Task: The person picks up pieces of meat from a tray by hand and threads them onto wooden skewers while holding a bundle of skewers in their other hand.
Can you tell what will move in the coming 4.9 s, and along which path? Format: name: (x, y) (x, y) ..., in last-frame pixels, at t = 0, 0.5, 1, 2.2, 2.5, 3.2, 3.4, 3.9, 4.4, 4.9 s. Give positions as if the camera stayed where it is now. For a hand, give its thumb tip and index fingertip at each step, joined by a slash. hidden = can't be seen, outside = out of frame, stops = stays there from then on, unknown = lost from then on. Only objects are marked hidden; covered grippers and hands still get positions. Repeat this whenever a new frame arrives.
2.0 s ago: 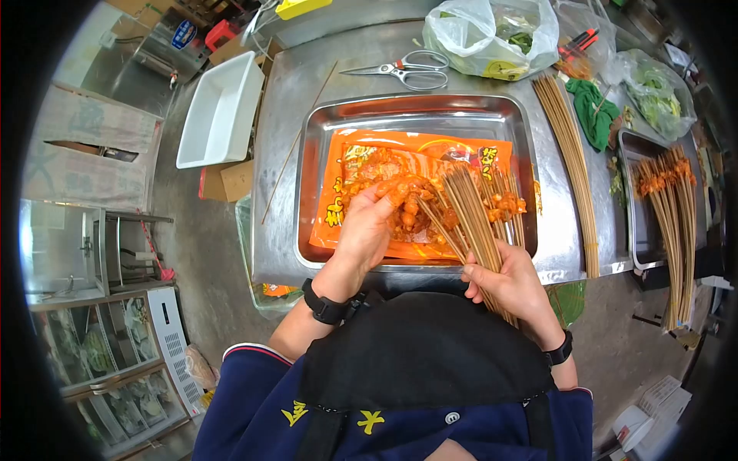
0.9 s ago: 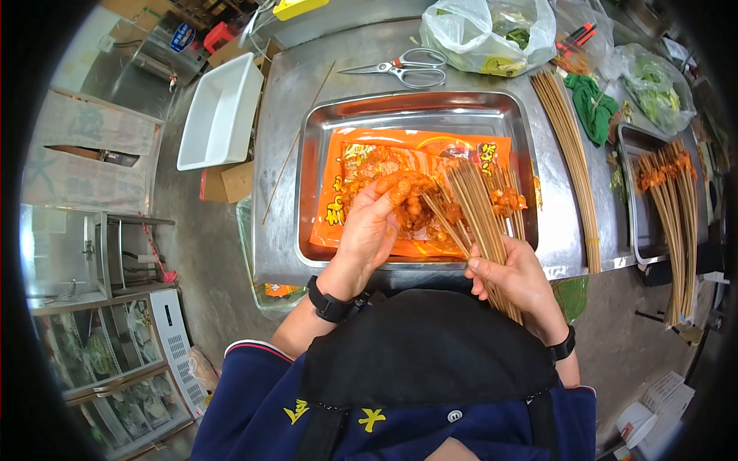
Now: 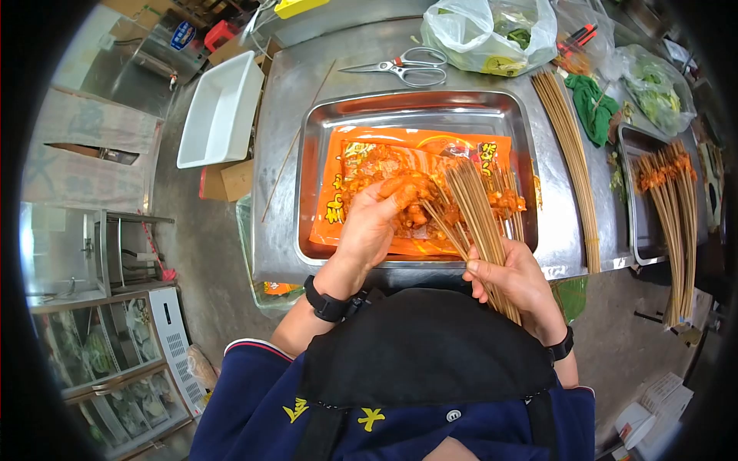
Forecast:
orange marinated meat piece: (415, 189) (447, 214) hidden hidden hidden hidden hidden hidden hidden hidden
orange marinated meat piece: hidden hidden hidden hidden hidden hidden hidden (401, 185) (420, 186) (449, 215)
left hand: (410, 188)/(420, 178) (436, 208)/(448, 203) (442, 207)/(449, 204) (438, 203)/(441, 209) (382, 192)/(384, 181) (369, 186)/(366, 170) (396, 186)/(396, 171) (408, 182)/(417, 176) (417, 182)/(427, 177) (449, 206)/(447, 186)

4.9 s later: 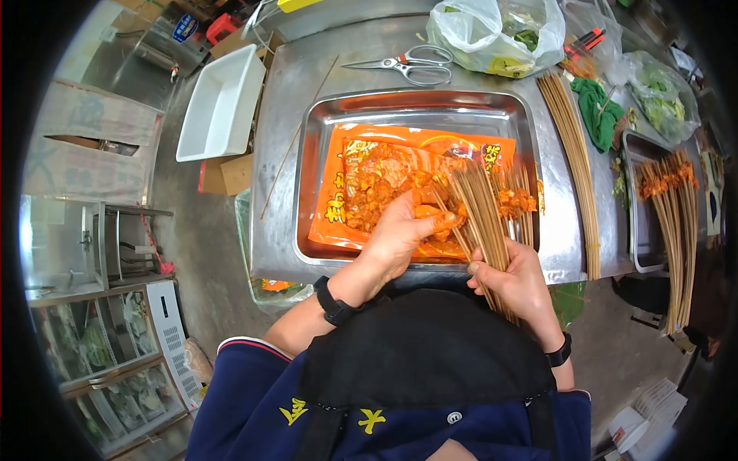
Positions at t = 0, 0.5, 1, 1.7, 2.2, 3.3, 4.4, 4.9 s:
orange marinated meat piece: hidden hidden hidden hidden hidden hidden (404, 181) (417, 191)
left hand: (451, 210)/(450, 189) (442, 194)/(439, 178) (432, 199)/(440, 200) (414, 215)/(416, 194) (431, 220)/(429, 210) (425, 230)/(429, 215) (405, 174)/(421, 179) (421, 188)/(426, 182)

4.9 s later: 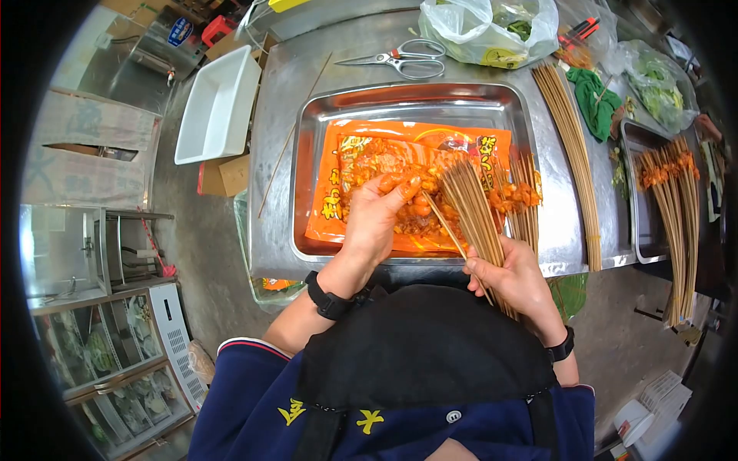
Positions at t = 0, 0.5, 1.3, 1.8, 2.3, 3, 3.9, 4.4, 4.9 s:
bundle of wooden skewers: (481, 230) (482, 229) (495, 228) (486, 230) (491, 229) (493, 231) (486, 231) (487, 229) (504, 227)
orange marinated meat piece: (411, 184) (420, 187) (463, 215) hidden hidden hidden hidden hidden hidden
orange marinated meat piece: hidden hidden hidden hidden hidden (427, 210) (423, 184) (443, 202) (470, 211)
left hand: (414, 181)/(419, 175) (415, 183)/(423, 176) (456, 213)/(460, 214) (447, 192)/(455, 197) (438, 194)/(444, 197) (438, 221)/(437, 218) (415, 184)/(427, 175) (435, 198)/(446, 199) (468, 205)/(470, 210)
right hand: (471, 263)/(471, 260) (471, 260)/(471, 256) (485, 257)/(486, 245) (477, 253)/(467, 251) (478, 253)/(478, 248) (482, 254)/(481, 248) (473, 262)/(474, 256) (474, 260)/(476, 253) (498, 252)/(500, 238)

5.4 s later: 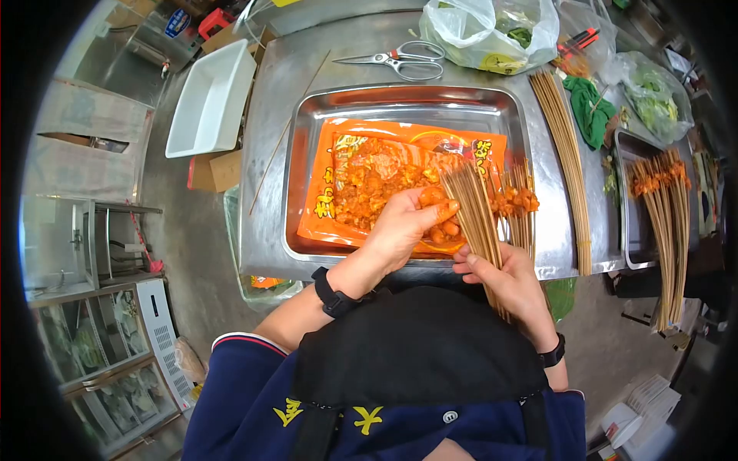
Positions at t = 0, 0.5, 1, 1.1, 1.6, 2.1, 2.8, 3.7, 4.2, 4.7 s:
bundle of wooden skewers: (481, 233) (488, 233) (496, 232) (497, 233) (488, 234) (487, 234) (486, 235) (487, 236) (486, 236) hidden
left hand: (451, 201)/(458, 204) (442, 205)/(446, 212) (421, 190)/(424, 180) (436, 197)/(442, 183) (428, 197)/(430, 186) (415, 175)/(428, 171) (415, 173)/(424, 169) (423, 185)/(429, 182) (405, 167)/(416, 166) (420, 182)/(428, 174)
right hand: (472, 255)/(464, 251) (474, 256)/(472, 249) (482, 258)/(478, 254) (484, 260)/(481, 254) (476, 264)/(475, 259) unknown

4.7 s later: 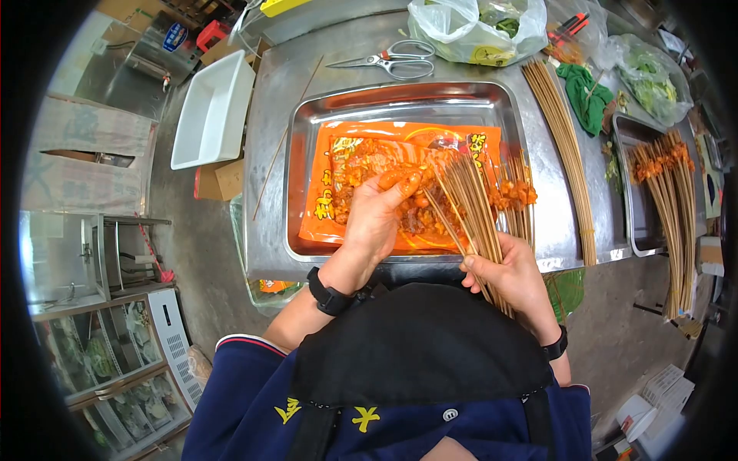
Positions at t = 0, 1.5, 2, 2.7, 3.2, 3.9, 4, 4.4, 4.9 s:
bundle of wooden skewers: hidden (492, 225) (477, 225) (482, 223) (486, 223) (486, 225) (484, 224) (477, 226) (478, 226)
orange marinated meat piece: (413, 177) (464, 206) hidden hidden hidden hidden hidden hidden hidden
orange marinated meat piece: hidden hidden hidden hidden hidden hidden (379, 189) (399, 185) (403, 179)
left hand: (411, 177)/(419, 170) (464, 201)/(469, 201) (434, 191)/(445, 195) (407, 181)/(414, 183) (404, 181)/(406, 167) (390, 203)/(386, 200) (383, 200)/(381, 199) (401, 180)/(412, 179) (402, 170)/(413, 169)

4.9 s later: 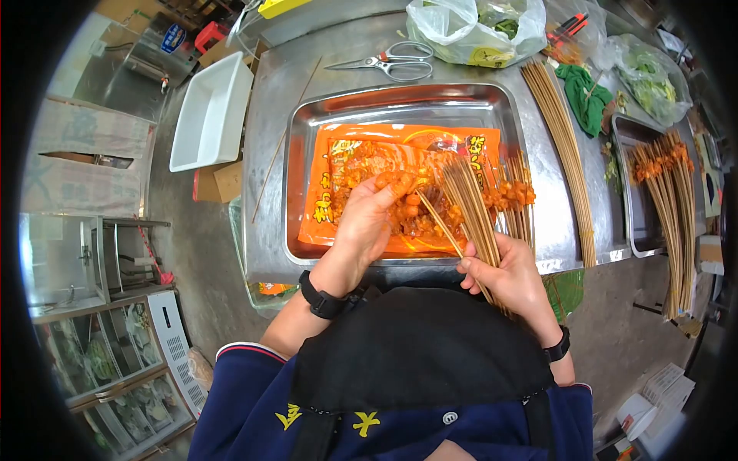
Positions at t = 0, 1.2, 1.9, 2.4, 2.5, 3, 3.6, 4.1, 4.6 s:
bundle of wooden skewers: (477, 229) (492, 228) (482, 228) (490, 227) (492, 228) (489, 229) (479, 231) stops
orange marinated meat piece: (402, 182) (463, 213) hidden hidden hidden hidden hidden hidden hidden
orange marinated meat piece: hidden hidden hidden hidden hidden (410, 207) (392, 185) (393, 183) (407, 181)
left hand: (402, 174)/(412, 172) (446, 212)/(453, 216) (439, 206)/(445, 210) (413, 217)/(416, 204) (416, 220)/(422, 202) (413, 229)/(409, 213) (396, 182)/(406, 169) (394, 181)/(407, 170) (400, 183)/(414, 172)
right hand: (465, 261)/(467, 258) (484, 255)/(484, 243) (472, 251)/(467, 243) (478, 248)/(475, 243) (478, 249)/(476, 244) (476, 252)/(474, 247) (465, 261)/(466, 255) stops

